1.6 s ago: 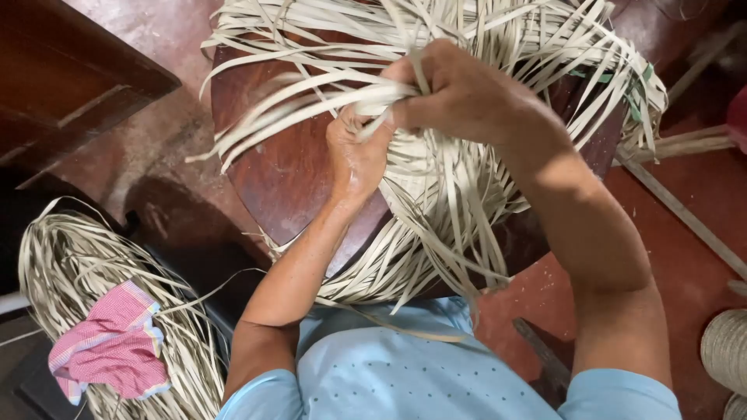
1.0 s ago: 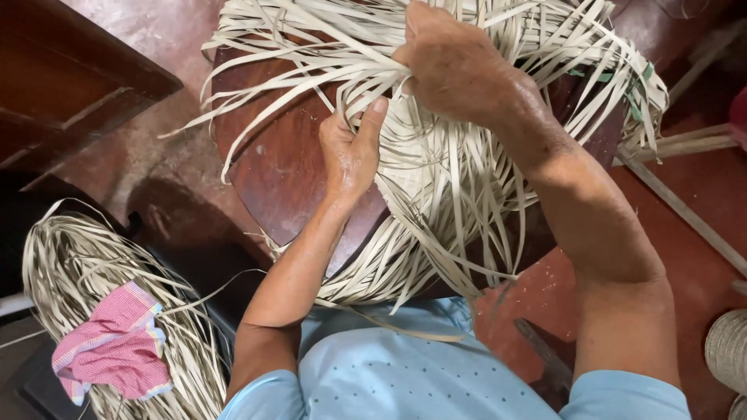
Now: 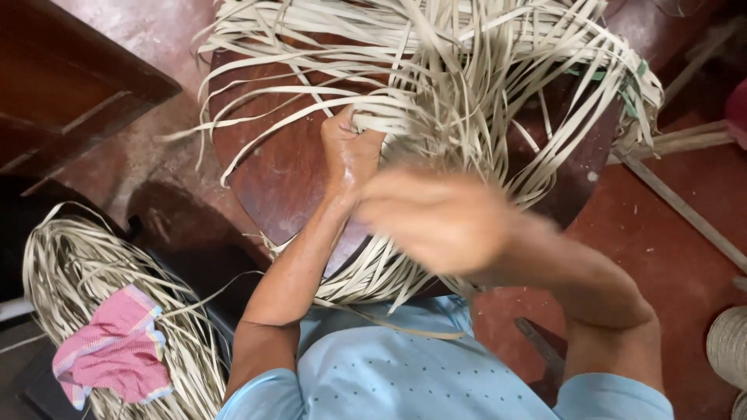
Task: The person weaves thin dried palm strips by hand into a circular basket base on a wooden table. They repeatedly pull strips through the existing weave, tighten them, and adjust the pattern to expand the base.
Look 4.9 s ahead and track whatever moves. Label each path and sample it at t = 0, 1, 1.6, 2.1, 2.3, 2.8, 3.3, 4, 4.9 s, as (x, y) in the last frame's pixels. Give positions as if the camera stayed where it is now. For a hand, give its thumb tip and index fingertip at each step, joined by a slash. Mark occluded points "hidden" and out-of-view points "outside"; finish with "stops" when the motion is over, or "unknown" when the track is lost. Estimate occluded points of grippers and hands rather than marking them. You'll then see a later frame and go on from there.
single long dried palm strip: hidden hidden hidden hidden hidden hidden hidden (347, 47) (105, 77)
left hand: (389, 117)/(389, 124) (381, 115)/(386, 100) (174, 35)/(162, 39) (279, 132)/(289, 116) (380, 223)/(395, 179) (299, 1)/(303, 1) (365, 74)/(376, 67) (360, 60)/(357, 59) outside
right hand: (385, 230)/(364, 220) (425, 176)/(448, 182) (424, 174)/(448, 185) (427, 160)/(444, 169) (424, 162)/(443, 171) (429, 165)/(439, 174) (430, 164)/(440, 176) stops

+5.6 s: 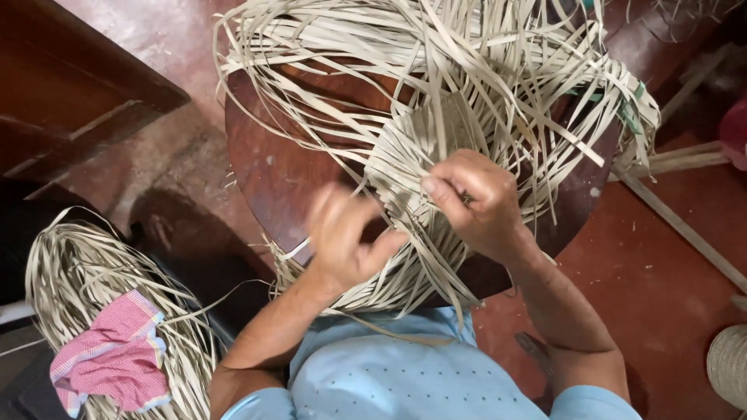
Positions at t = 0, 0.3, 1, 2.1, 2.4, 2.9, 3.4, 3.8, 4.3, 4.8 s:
single long dried palm strip: (333, 157) (356, 194) (362, 167) (337, 152) (331, 139) (332, 140) (355, 151) (401, 173) (370, 162) (364, 151)
left hand: (404, 240)/(386, 211) (381, 163)/(385, 157) (381, 159)/(394, 155) (271, 109)/(273, 123) (244, 95)/(247, 112) (184, 97)/(192, 120) (64, 120)/(62, 105) (404, 211)/(398, 180) (370, 174)/(374, 177) (342, 166)/(348, 173)
right hand: (427, 178)/(428, 190) (414, 236)/(427, 247) (394, 190)/(421, 205) (496, 201)/(490, 216) (529, 179)/(547, 207) (592, 195)/(589, 209) (743, 170)/(743, 174) (436, 88)/(421, 102) (393, 154)/(379, 145) (550, 24)/(544, 33)

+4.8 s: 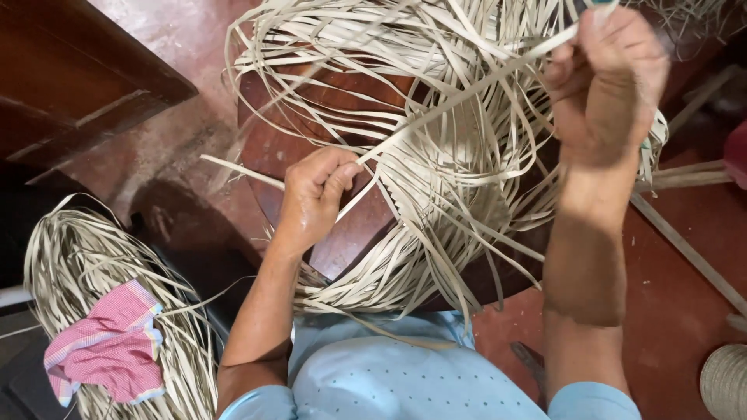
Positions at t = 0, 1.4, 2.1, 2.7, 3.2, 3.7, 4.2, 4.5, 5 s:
woven palm basket base with loose strip ends: (430, 163) (433, 173) (430, 175) (433, 177) (441, 173) (434, 180) (435, 181) (437, 175) (436, 172)
single long dried palm strip: (379, 149) (360, 151) hidden hidden hidden hidden hidden hidden hidden
left hand: (356, 163)/(361, 170) (371, 154)/(364, 172) (372, 152)/(360, 152) (374, 153)/(379, 165) (381, 151)/(385, 165) (388, 144)/(385, 139) (389, 148)/(388, 144) (388, 154)/(382, 161) (387, 153)/(377, 171)
right hand: (574, 32)/(568, 41) (373, 153)/(376, 158) (374, 142)/(377, 147) (381, 149)/(383, 160) (383, 175)/(386, 178) (400, 158)/(402, 159) (403, 158)/(394, 166) (387, 133)/(373, 145) (400, 113)/(425, 132)

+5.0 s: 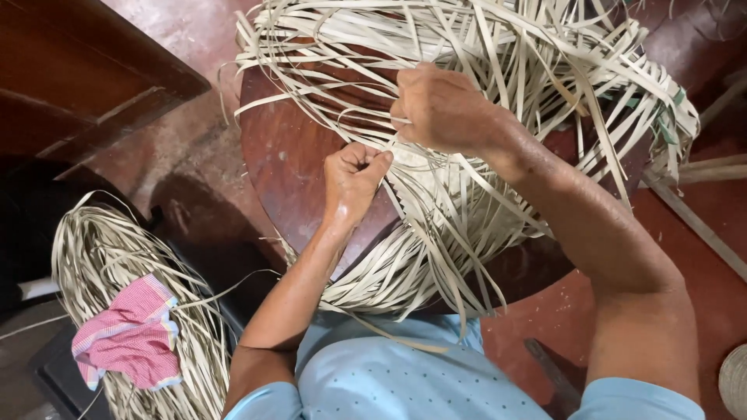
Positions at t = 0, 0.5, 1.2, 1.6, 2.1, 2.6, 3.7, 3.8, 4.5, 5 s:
left hand: (388, 153)/(378, 172) (388, 147)/(378, 177) (382, 148)/(387, 171) (388, 150)/(388, 169) (392, 153)/(392, 147) (392, 150)/(372, 175) (389, 146)/(376, 173) (390, 147)/(375, 174) (395, 142)/(401, 146) (402, 143)/(407, 151)
right hand: (401, 112)/(426, 132) (400, 94)/(403, 113) (398, 165)/(401, 161) (412, 149)/(436, 155) (412, 158)/(410, 156) (402, 132)/(433, 143) (385, 126)/(416, 131) (379, 128)/(408, 127) (393, 150)/(420, 141) (424, 160)/(428, 150)

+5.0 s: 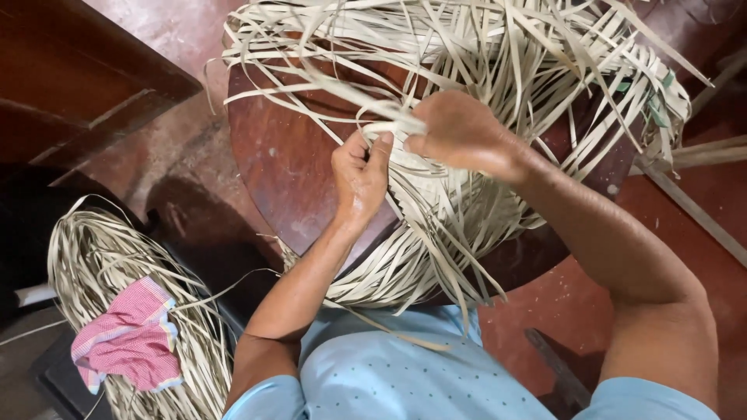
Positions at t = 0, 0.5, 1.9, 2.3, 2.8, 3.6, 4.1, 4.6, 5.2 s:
left hand: (389, 136)/(395, 143) (387, 134)/(388, 148) (390, 139)/(397, 130) (393, 125)/(397, 118) (387, 131)/(398, 120) (390, 125)/(387, 141) (379, 112)/(368, 151) (373, 137)/(391, 136) (405, 135)/(406, 134)
right hand: (412, 152)/(417, 142) (412, 144)/(417, 160) (392, 154)/(386, 138) (409, 138)/(412, 126) (436, 118)/(426, 131) (400, 113)/(404, 128) (410, 82)/(393, 93) (424, 109)/(433, 119) (381, 130)/(405, 95)

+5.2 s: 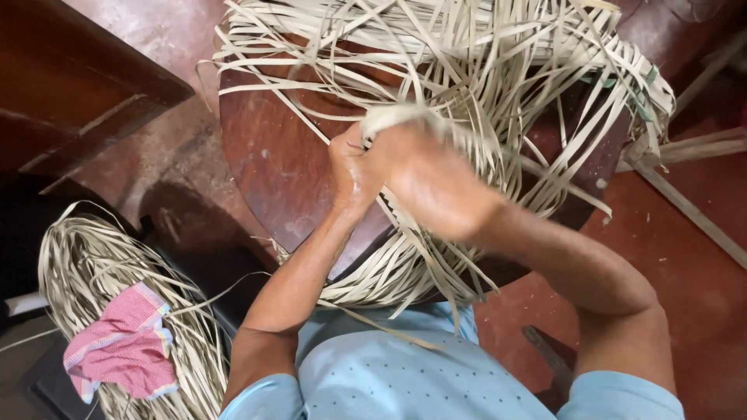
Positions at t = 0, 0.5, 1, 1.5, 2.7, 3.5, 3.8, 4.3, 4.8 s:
woven palm basket base with loose strip ends: (432, 173) (430, 170) (422, 169) (420, 170) (414, 158) stops
left hand: (396, 134)/(397, 132) (396, 132)/(394, 142) (339, 103)/(349, 98) (220, 85)/(164, 76) (375, 50)/(363, 68) (374, 63)/(368, 69) (353, 55)/(363, 73) (351, 58)/(368, 62) (384, 62)/(367, 78)
right hand: (371, 128)/(394, 93) (572, 160)/(589, 168) (439, 188)/(462, 204) (441, 182)/(461, 192) (457, 105)/(463, 55) (444, 126)/(444, 102) (444, 127)/(444, 99) (442, 131)/(444, 100) (441, 131)/(441, 105)

